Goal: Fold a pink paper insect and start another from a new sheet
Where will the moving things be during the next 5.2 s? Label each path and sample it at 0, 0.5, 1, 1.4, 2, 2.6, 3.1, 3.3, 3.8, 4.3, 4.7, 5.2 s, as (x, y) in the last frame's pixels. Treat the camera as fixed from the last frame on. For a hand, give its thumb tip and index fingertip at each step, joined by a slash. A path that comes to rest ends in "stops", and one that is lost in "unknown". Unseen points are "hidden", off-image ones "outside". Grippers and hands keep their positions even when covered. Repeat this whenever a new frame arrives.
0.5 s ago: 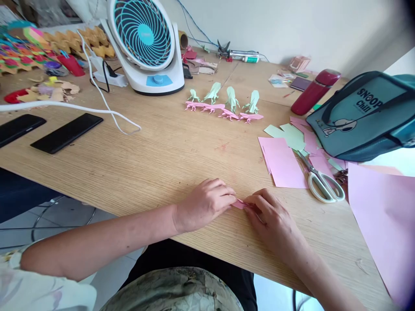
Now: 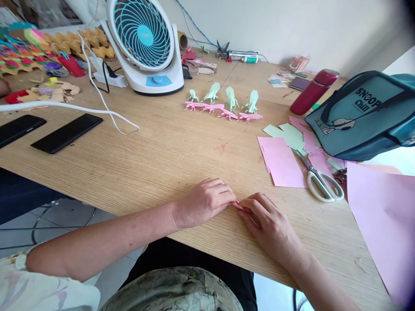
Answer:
left hand: (233, 203)/(234, 204) (235, 208)/(235, 210) (241, 207)/(235, 207) (240, 202)/(236, 206) (238, 200)/(237, 205) (236, 201)/(236, 206) (235, 201)/(235, 206) (236, 201)/(239, 203) (239, 201)/(238, 207) (236, 210)/(242, 206) (230, 210)/(243, 204) (226, 211)/(241, 205)
right hand: (244, 210)/(238, 210) (244, 211)/(238, 215) (257, 212)/(250, 214) (248, 208)/(245, 213) (248, 208)/(248, 216) (251, 211)/(248, 215) (259, 226)/(243, 211) (259, 225)/(243, 211) (266, 230)/(247, 213) (263, 229)/(247, 210) (262, 230)/(247, 211) (258, 230)/(245, 208)

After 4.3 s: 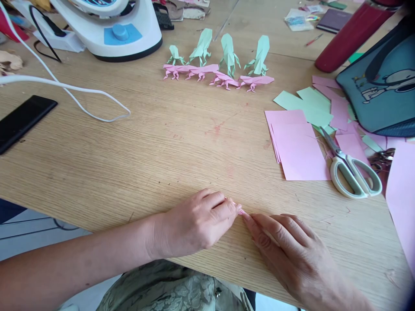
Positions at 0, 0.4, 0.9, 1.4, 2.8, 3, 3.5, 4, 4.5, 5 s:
pink folded paper insect: (239, 209) (238, 208) (238, 208) (239, 209) (246, 199) (251, 179) (229, 156) (230, 168) (238, 165) (239, 167)
left hand: (232, 221)/(240, 215) (224, 220)/(241, 210) (219, 220)/(240, 210) (219, 221)/(239, 212) (255, 224)/(255, 204) (264, 200)/(252, 185) (236, 160)/(227, 169) (242, 172)/(224, 178) (239, 165)/(236, 174) (237, 168)/(223, 182)
right hand: (267, 243)/(247, 218) (266, 242)/(247, 219) (260, 241)/(245, 215) (257, 240)/(243, 218) (242, 219)/(251, 223) (244, 198)/(249, 205) (223, 175)/(228, 182) (235, 171)/(235, 178) (240, 169)/(244, 173) (239, 173)/(240, 181)

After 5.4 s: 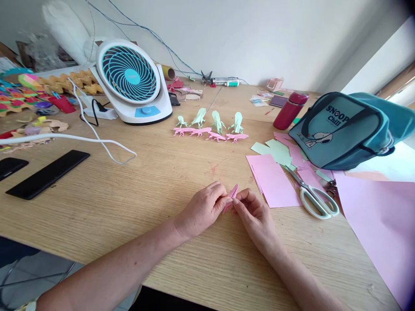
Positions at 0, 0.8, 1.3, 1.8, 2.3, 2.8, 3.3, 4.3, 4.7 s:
pink folded paper insect: (231, 196) (227, 195) (227, 195) (227, 191) (222, 188) (225, 191) (220, 188) (219, 190) (214, 184)
left hand: (230, 197)/(222, 206) (231, 194)/(220, 202) (232, 195)/(227, 200) (233, 193)/(229, 199) (230, 193)/(226, 195) (233, 199)/(228, 199) (230, 195)/(225, 198) (229, 193)/(222, 198) (224, 186)/(216, 189)
right hand: (234, 198)/(235, 205) (233, 198)/(233, 202) (233, 197)/(233, 203) (225, 203)/(228, 208) (227, 202)/(228, 207) (228, 200)/(231, 207) (225, 203)/(229, 210) (226, 202)/(232, 213) (226, 202)/(232, 213)

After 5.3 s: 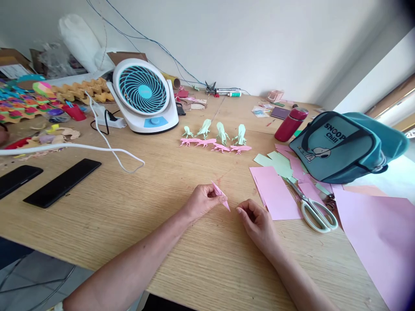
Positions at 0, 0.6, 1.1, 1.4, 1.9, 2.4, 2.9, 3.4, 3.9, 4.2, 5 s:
pink folded paper insect: (221, 196) (226, 203) (222, 199) (221, 211) (223, 215) (221, 206) (231, 195) (231, 196) (233, 192) stops
left hand: (229, 198)/(224, 201) (233, 207)/(230, 211) (228, 200)/(225, 205) (230, 215)/(224, 220) (229, 220)/(223, 222) (228, 208)/(222, 213) (237, 197)/(230, 202) (234, 198)/(228, 198) (237, 200)/(233, 197) (233, 192)/(231, 197) (234, 192)/(229, 199)
right hand: (238, 207)/(240, 215) (233, 215)/(236, 221) (242, 207)/(246, 223) (239, 201)/(240, 219) (239, 202)/(240, 218) (234, 205)/(237, 218) (238, 188)/(236, 196) (233, 196)/(233, 201) (234, 193)/(235, 198) (235, 193)/(235, 199) (234, 197)/(234, 200)

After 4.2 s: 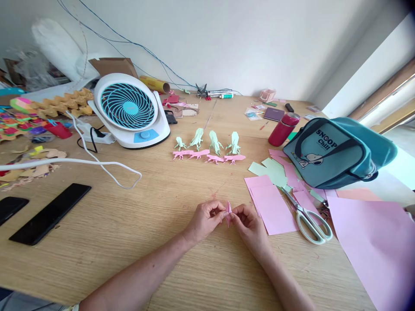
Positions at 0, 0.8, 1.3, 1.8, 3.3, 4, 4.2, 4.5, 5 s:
pink folded paper insect: (229, 213) (227, 213) (228, 215) (227, 216) (228, 224) (227, 219) (227, 224) (228, 223) (227, 219)
left hand: (229, 212)/(227, 217) (229, 212)/(225, 219) (231, 213)/(225, 220) (231, 213)/(224, 221) (234, 225)/(225, 225) (233, 219)/(225, 220) (235, 221)/(226, 223) (235, 223)/(225, 227) (233, 217)/(227, 221)

